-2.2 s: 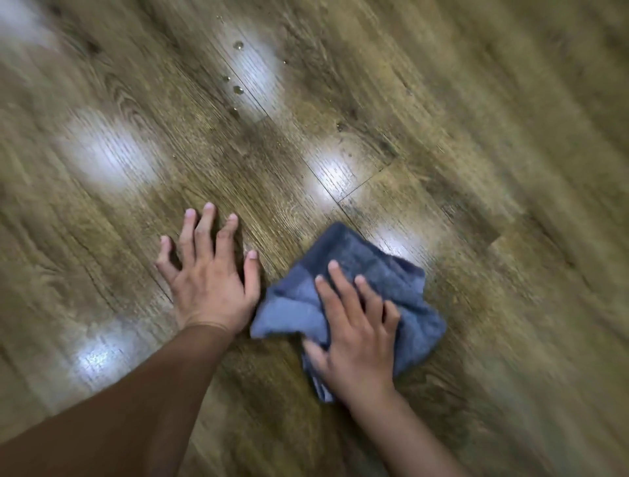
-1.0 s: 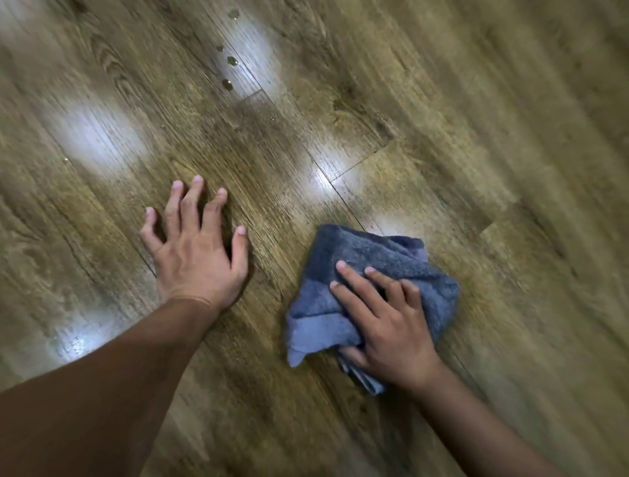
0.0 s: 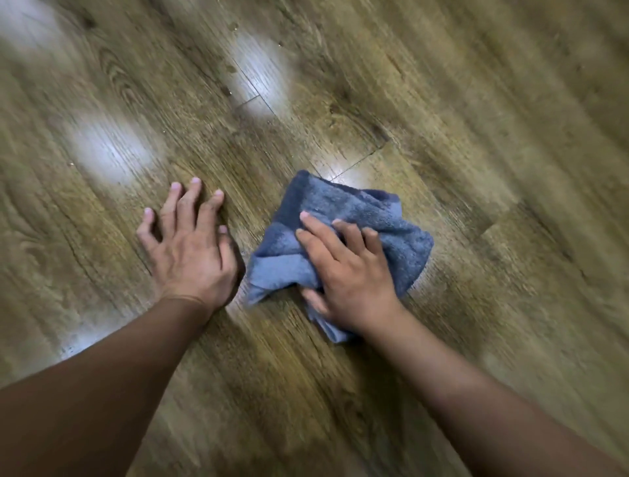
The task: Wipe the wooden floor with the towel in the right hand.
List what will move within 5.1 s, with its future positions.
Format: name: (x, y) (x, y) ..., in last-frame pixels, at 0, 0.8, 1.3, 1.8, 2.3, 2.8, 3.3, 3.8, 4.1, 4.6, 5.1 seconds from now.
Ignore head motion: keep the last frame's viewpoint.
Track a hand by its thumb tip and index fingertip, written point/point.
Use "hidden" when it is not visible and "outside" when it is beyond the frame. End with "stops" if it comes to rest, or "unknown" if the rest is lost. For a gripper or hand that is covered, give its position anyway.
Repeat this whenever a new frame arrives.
blue towel: (340, 250) (300, 362) (296, 210) (265, 129) (192, 270) (92, 172) outside (19, 227) (21, 223) outside outside
left hand: (221, 230)/(213, 195) (186, 219)/(183, 194) (80, 206)/(45, 189) (79, 207)/(44, 188) (59, 206)/(41, 185) outside outside outside outside outside outside
right hand: (303, 288)/(308, 230) (250, 390)/(257, 311) (244, 213)/(269, 159) (214, 142)/(236, 89) (133, 307)/(159, 234) (33, 194)/(55, 128) outside outside outside outside outside

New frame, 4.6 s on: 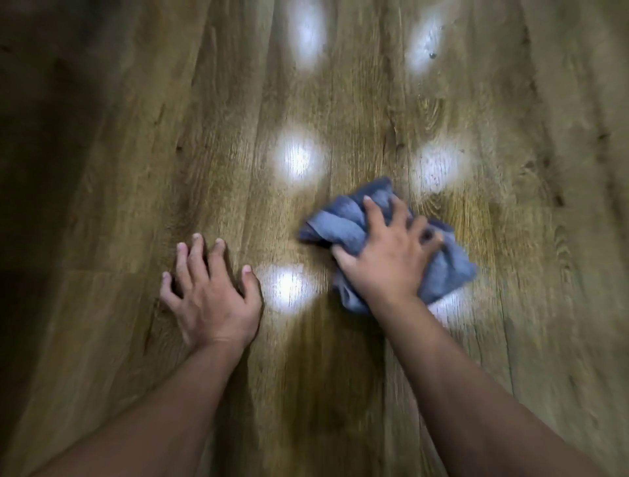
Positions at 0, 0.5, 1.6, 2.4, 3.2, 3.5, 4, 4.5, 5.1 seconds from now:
blue towel: (387, 246) (364, 290) (430, 298) (445, 128) (447, 122) (418, 134) (477, 323) outside (620, 293)
left hand: (242, 269)/(216, 247) (238, 270)/(215, 247) (237, 273)/(213, 255) (316, 177)/(299, 155) (316, 179)/(292, 158) (315, 180)/(292, 160) (315, 179)/(293, 158) (497, 253)/(484, 227) (499, 254)/(487, 229)
right hand: (333, 244)/(369, 201) (324, 303)/(344, 247) (378, 311)/(406, 258) (403, 112)/(441, 94) (407, 113)/(440, 89) (376, 139)/(402, 102) (420, 328)/(454, 279) (593, 397)/outside (563, 280)/(612, 254)

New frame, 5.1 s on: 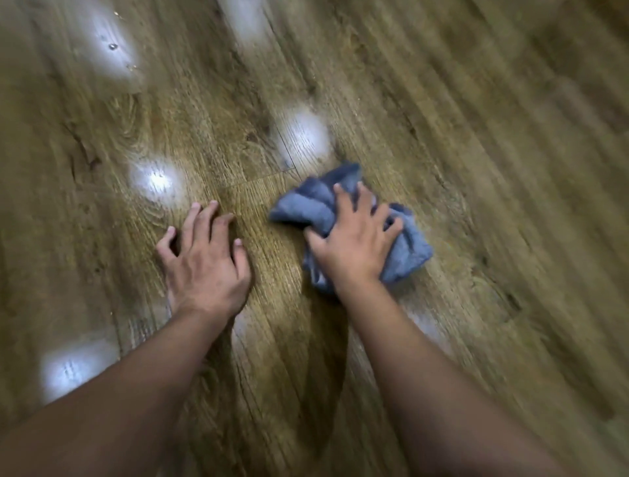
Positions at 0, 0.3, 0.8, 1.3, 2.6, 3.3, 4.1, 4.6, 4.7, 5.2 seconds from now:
blue towel: (352, 228) (363, 341) (426, 217) (295, 209) (376, 345) (504, 209) (471, 288) (463, 305) (464, 306) (394, 219)
left hand: (233, 240)/(224, 217) (227, 245)/(224, 217) (229, 248)/(225, 218) (227, 246)/(218, 221) (231, 244)/(221, 227) (395, 204)/(381, 182) (400, 203)/(383, 184) (354, 225)/(305, 162) (332, 229)/(252, 172) (303, 221)/(254, 182)
right hand: (307, 237)/(337, 196) (315, 360)/(338, 299) (384, 199)/(417, 179) (254, 225)/(277, 175) (352, 354)/(374, 296) (474, 192)/(501, 185) (426, 295)/(456, 251) (418, 311)/(443, 269) (418, 312)/(445, 269) (349, 221)/(386, 186)

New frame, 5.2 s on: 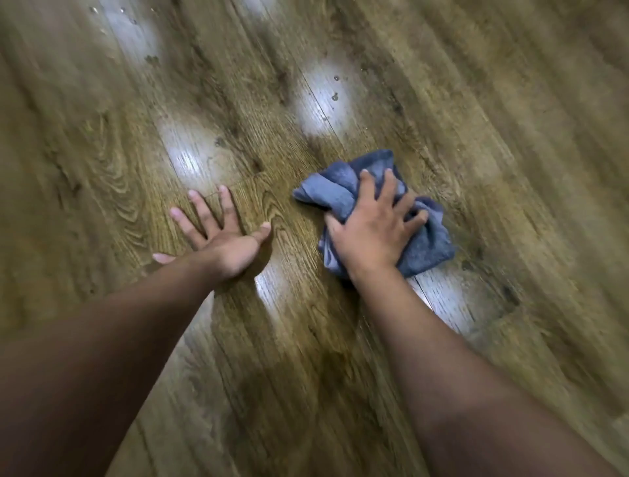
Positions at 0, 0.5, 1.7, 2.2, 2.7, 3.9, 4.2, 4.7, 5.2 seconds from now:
blue towel: (375, 214) (406, 309) (308, 348) (410, 201) (401, 305) (525, 188) (524, 189) (514, 194) (483, 154)
left hand: (277, 227)/(227, 190) (270, 224)/(228, 188) (269, 211)/(225, 187) (270, 211)/(224, 188) (272, 212)/(226, 190) (410, 203)/(389, 172) (418, 196)/(369, 146) (413, 188)/(322, 139) (424, 178)/(328, 133)
right hand: (327, 220)/(366, 179) (368, 332)/(385, 271) (276, 392)/(271, 325) (373, 202)/(400, 157) (361, 317)/(387, 267) (491, 187)/(523, 158) (487, 190)/(520, 159) (477, 208)/(492, 168) (452, 173)/(460, 124)

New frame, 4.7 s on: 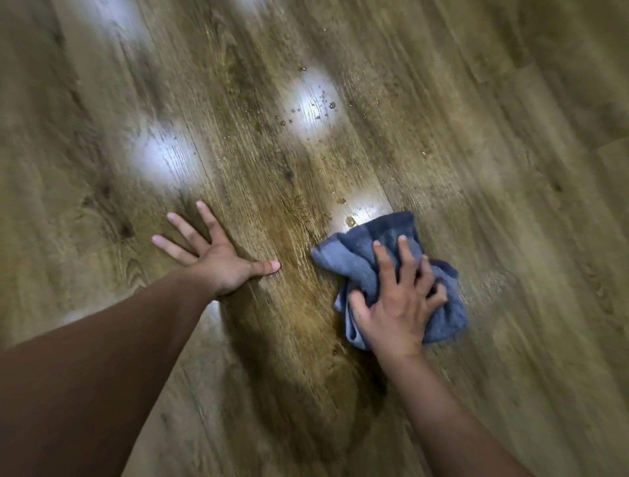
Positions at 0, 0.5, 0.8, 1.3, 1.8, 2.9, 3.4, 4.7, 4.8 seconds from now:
blue towel: (391, 279) (371, 230) (407, 148) (350, 265) (465, 143) (429, 149) (337, 201) (77, 177) (94, 198)
left hand: (287, 266)/(200, 205) (290, 263)/(203, 201) (287, 259)/(204, 199) (289, 265)/(204, 198) (289, 256)/(209, 201) (289, 261)/(206, 201) (286, 265)/(196, 204) (41, 265)/outside (42, 265)/outside
right hand: (353, 291)/(376, 248) (340, 246)/(352, 196) (369, 155)/(392, 121) (321, 290)/(331, 237) (428, 138)/(464, 119) (394, 154)/(424, 124) (298, 208)/(325, 169) (46, 213)/(44, 161) (65, 233)/(59, 179)

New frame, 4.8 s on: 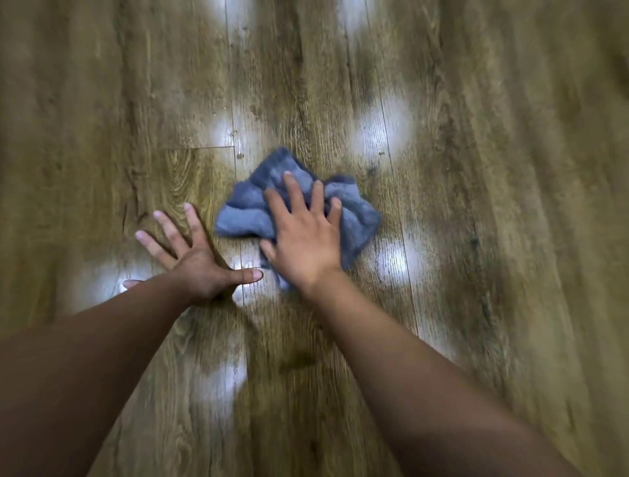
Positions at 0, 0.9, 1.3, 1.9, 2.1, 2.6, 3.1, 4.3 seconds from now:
blue towel: (298, 214) (291, 199) (292, 235) (302, 254) (295, 222) (253, 85) (249, 170) (225, 162)
left hand: (269, 275)/(193, 199) (269, 276)/(187, 201) (259, 274)/(190, 201) (181, 176)/(115, 118) (179, 173)/(114, 113) (178, 162)/(114, 106) (184, 178)/(116, 111) (70, 50)/(59, 36)
right hand: (264, 239)/(275, 190) (250, 221)/(265, 176) (259, 264)/(271, 214) (263, 276)/(284, 228) (253, 228)/(276, 186) (215, 104)/(232, 62) (214, 195)/(226, 144) (195, 188)/(215, 142)

